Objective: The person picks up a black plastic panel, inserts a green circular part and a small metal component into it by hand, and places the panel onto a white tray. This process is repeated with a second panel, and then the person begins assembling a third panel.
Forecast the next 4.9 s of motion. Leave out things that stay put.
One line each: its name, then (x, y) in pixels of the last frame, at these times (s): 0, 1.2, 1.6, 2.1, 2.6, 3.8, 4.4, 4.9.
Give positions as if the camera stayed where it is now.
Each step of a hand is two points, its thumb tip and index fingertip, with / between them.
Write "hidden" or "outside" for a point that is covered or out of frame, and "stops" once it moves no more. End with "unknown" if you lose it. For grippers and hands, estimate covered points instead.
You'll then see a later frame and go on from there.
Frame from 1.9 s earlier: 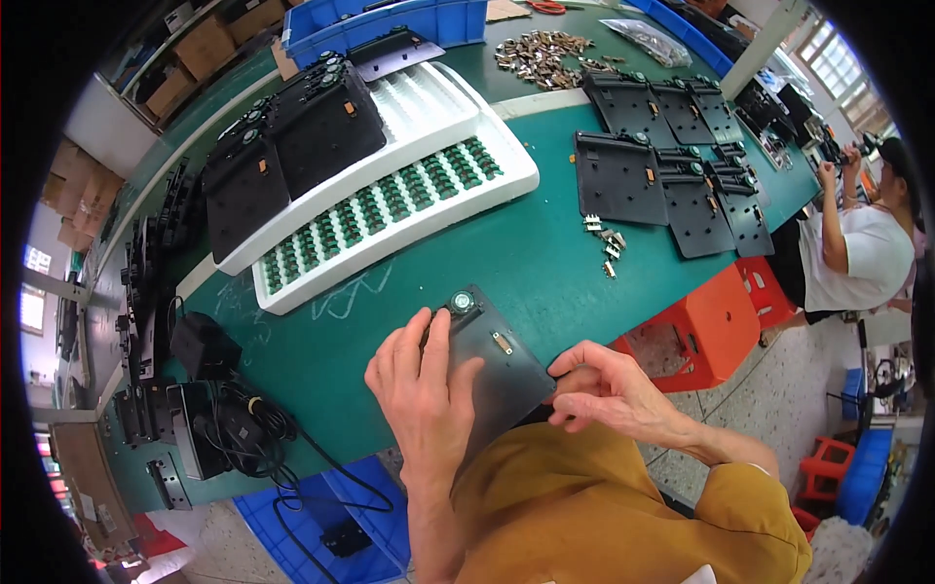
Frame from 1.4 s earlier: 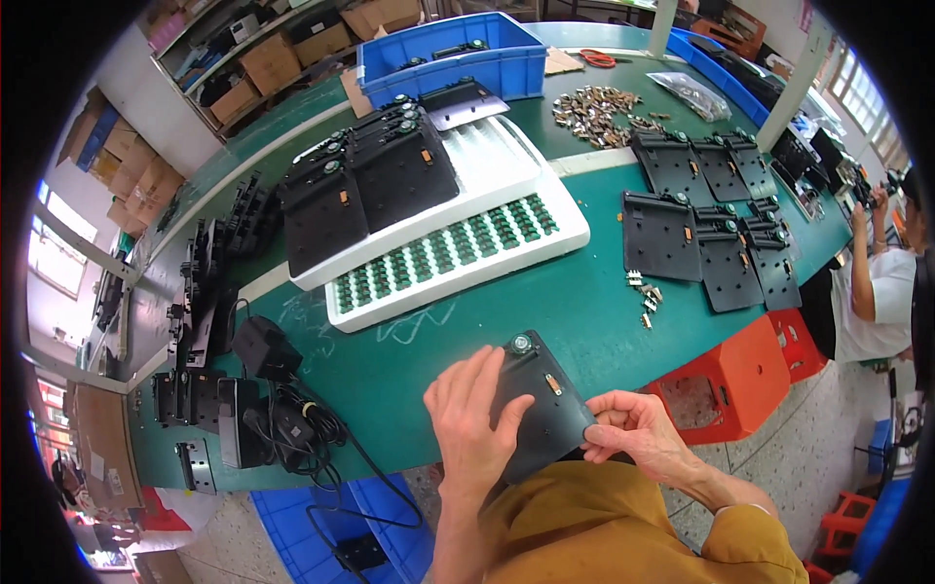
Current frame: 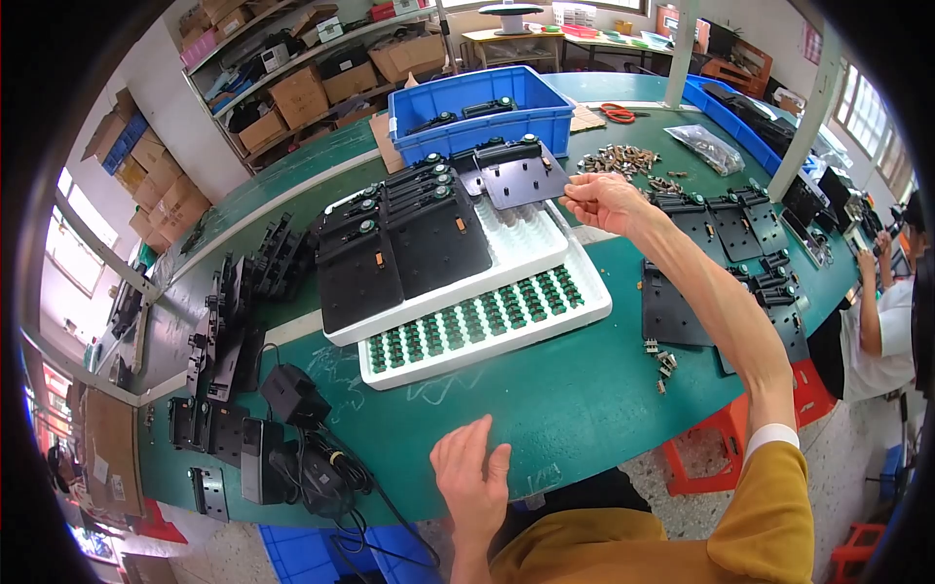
black plastic panel: (522, 175) (496, 186) (504, 182) stops
black plastic panel: hidden hidden hidden hidden hidden hidden (252, 283) (534, 407)
left hand: (510, 444)/(487, 421) (504, 444)/(482, 422) (527, 441)/(506, 414) (550, 430)/(532, 407) (543, 408)/(536, 404) (544, 407)/(536, 403) (537, 440)/(522, 409) (500, 449)/(491, 423)
right hand: (565, 186)/(565, 182) (532, 193)/(541, 195) (417, 253)/(406, 240) (273, 322)/(276, 308) (290, 312)/(289, 302) (285, 291)/(290, 285) (258, 260)/(260, 251) (567, 352)/(542, 294)

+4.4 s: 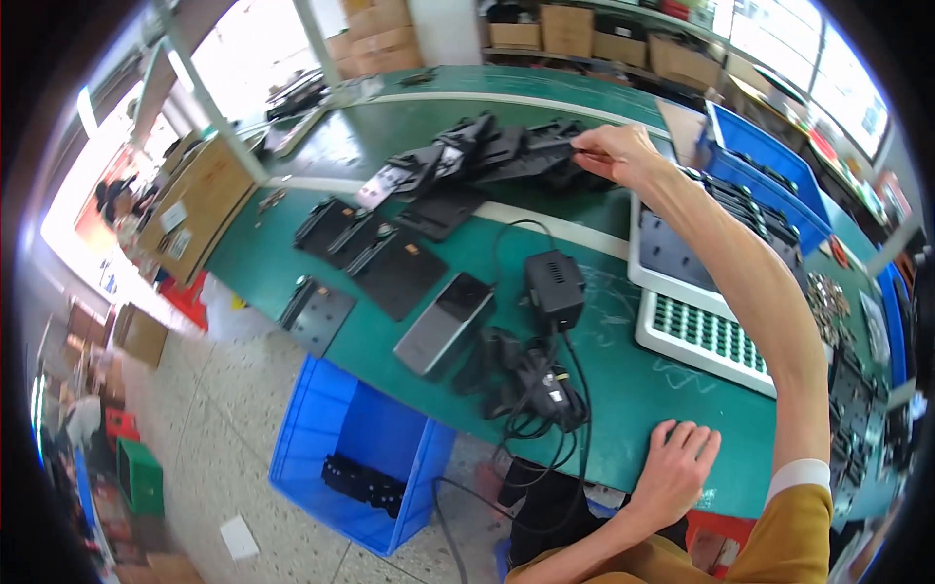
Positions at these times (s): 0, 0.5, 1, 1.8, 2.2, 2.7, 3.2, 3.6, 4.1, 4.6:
black plastic panel: (546, 155) (769, 440) (733, 485) (711, 482) (713, 482) (714, 482) stops
green circular part: hidden hidden hidden hidden hidden hidden hidden (809, 339) (755, 447) (744, 442)
left hand: (703, 465)/(714, 434) (685, 455)/(696, 430) (715, 460)/(738, 436) (705, 452)/(726, 430) unknown
right hand: (570, 141)/(578, 136) (810, 416)/(810, 367) (755, 467)/(757, 435) (809, 371)/(807, 362) (787, 327)/(783, 320) (781, 320)/(780, 316) (783, 317)/(785, 312) (812, 343)/(809, 344) (751, 461)/(760, 440) (738, 456)/(749, 435)

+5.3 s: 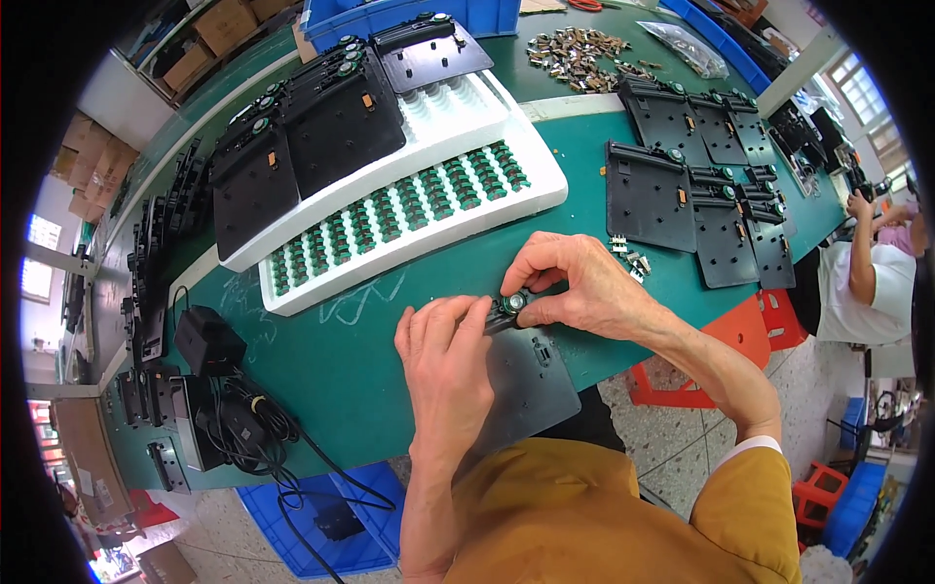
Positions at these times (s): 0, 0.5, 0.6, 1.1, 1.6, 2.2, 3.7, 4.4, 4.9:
black plastic panel: (516, 380) (519, 379) (518, 379) (517, 377) (517, 376) hidden (521, 377) (556, 375) (533, 351)
green circular part: (514, 302) (515, 302) (511, 303) (516, 301) (508, 302) hidden (517, 303) (556, 296) (532, 282)
right hand: (525, 322)/(515, 294) (524, 309)/(511, 290) (523, 311)/(510, 292) (532, 310)/(517, 288) (643, 293)/(641, 271) (617, 256)/(614, 248) (570, 346)/(566, 322) (600, 326)/(587, 321) (597, 300)/(586, 298)

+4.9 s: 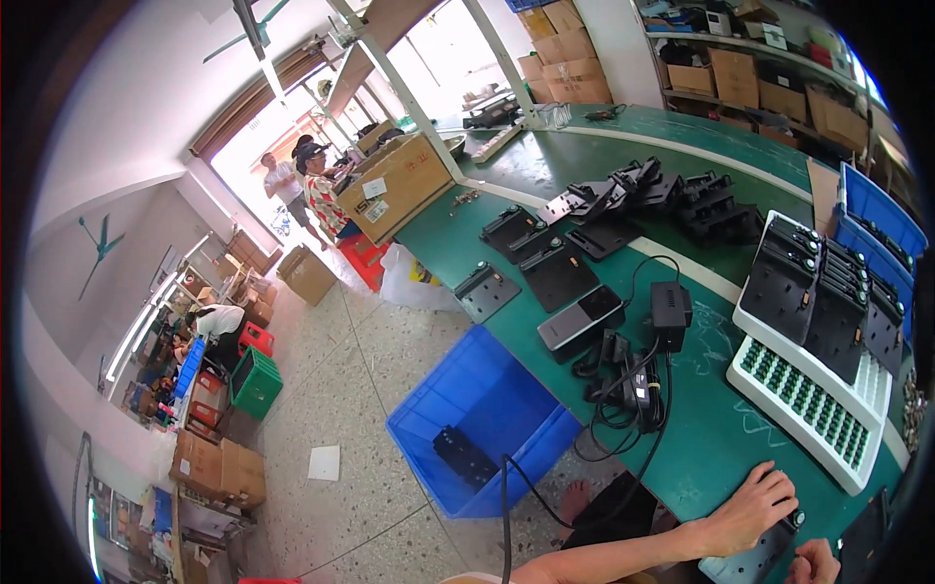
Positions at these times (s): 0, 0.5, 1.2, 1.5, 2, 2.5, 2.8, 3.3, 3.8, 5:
black plastic panel: (752, 552) (753, 553) (753, 542) (756, 553) (757, 549) (758, 549) (758, 550) (758, 551) (758, 549) (796, 562)
green circular part: (798, 518) (797, 517) (796, 509) (800, 520) (798, 516) (798, 517) (798, 517) (799, 518) (799, 517) (841, 515)
small metal component: hidden hidden hidden (780, 562) (775, 557) (775, 556) (775, 556) (775, 556) (773, 555) (820, 563)
left hand: (760, 522)/(789, 506) (758, 521)/(788, 505) (759, 512)/(785, 499) (762, 519)/(790, 505) (762, 513)/(787, 503) (761, 513)/(788, 502) (762, 514)/(788, 502) (762, 514)/(787, 503) (762, 514)/(787, 503) (773, 487)/(780, 454)
right hand: (802, 562)/(800, 556) (786, 565)/(791, 555) (768, 571)/(780, 556) (765, 577)/(778, 562) (758, 571)/(772, 560) (759, 573)/(772, 560) (760, 570)/(772, 555) (761, 570)/(770, 560) (761, 573)/(772, 558) outside/(818, 568)

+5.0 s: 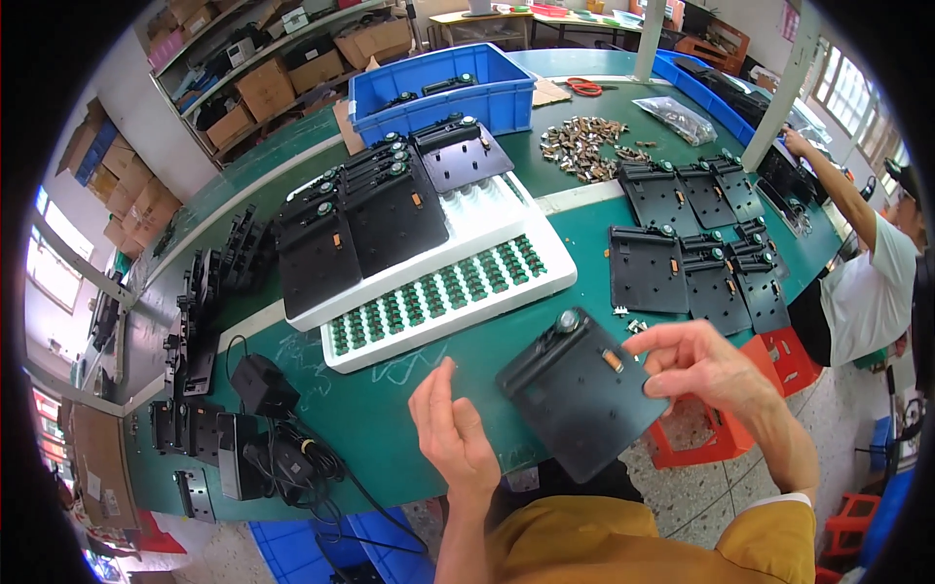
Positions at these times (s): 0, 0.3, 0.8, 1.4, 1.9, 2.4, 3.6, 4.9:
black plastic panel: (581, 396) (550, 207) (487, 164) (477, 173) stops
black plastic panel: (199, 365) (199, 365) (199, 365) (199, 365) (199, 365) (199, 365) (191, 366) (546, 410)
green circular part: (568, 320) (554, 135) (494, 121) (483, 129) stops
small metal component: (612, 361) (587, 180) (513, 147) (502, 156) stops
left hand: (466, 393)/(447, 361) (477, 387)/(458, 360) (496, 389)/(471, 362) (502, 390)/(478, 363) (518, 383)/(493, 356) (545, 386)/(526, 362) (571, 378)/(557, 353) (513, 388)/(497, 352)
right hand: (649, 387)/(624, 353) (611, 217)/(595, 189) (525, 167)/(521, 151) (514, 173)/(515, 160) (529, 147)/(526, 127) (277, 313)/(267, 295) (221, 340)/(216, 341) (561, 361)/(557, 368)

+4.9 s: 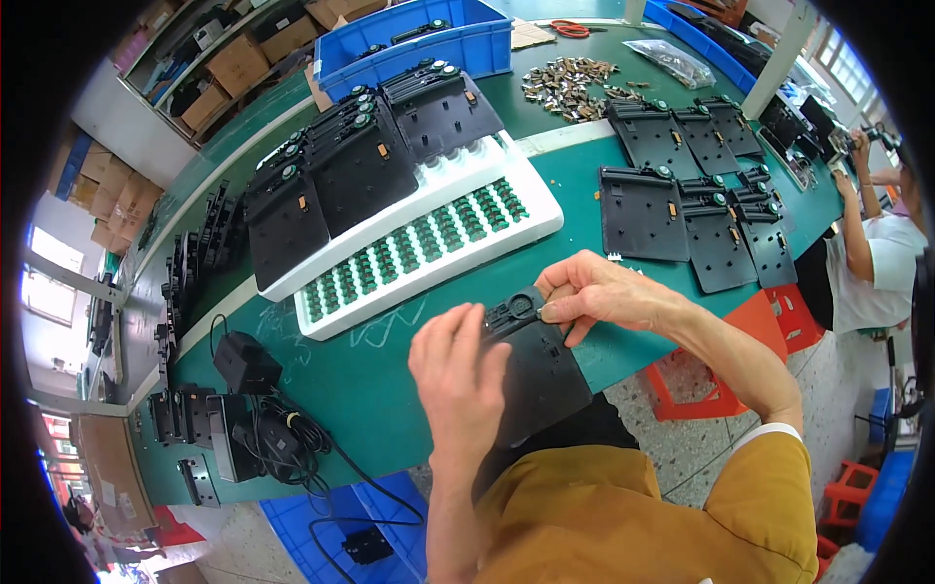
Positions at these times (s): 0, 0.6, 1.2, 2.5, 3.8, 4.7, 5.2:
left hand: (495, 348)/(475, 309) (500, 342)/(487, 310) (491, 348)/(479, 316) (475, 345)/(465, 314) (504, 348)/(494, 315) (504, 348)/(495, 315) unknown
right hand: (545, 316)/(543, 324) (546, 204)/(544, 196) (500, 152)/(491, 148) (478, 147)/(481, 143) (539, 328)/(528, 303) (538, 323)/(528, 306) (542, 324)/(535, 309)

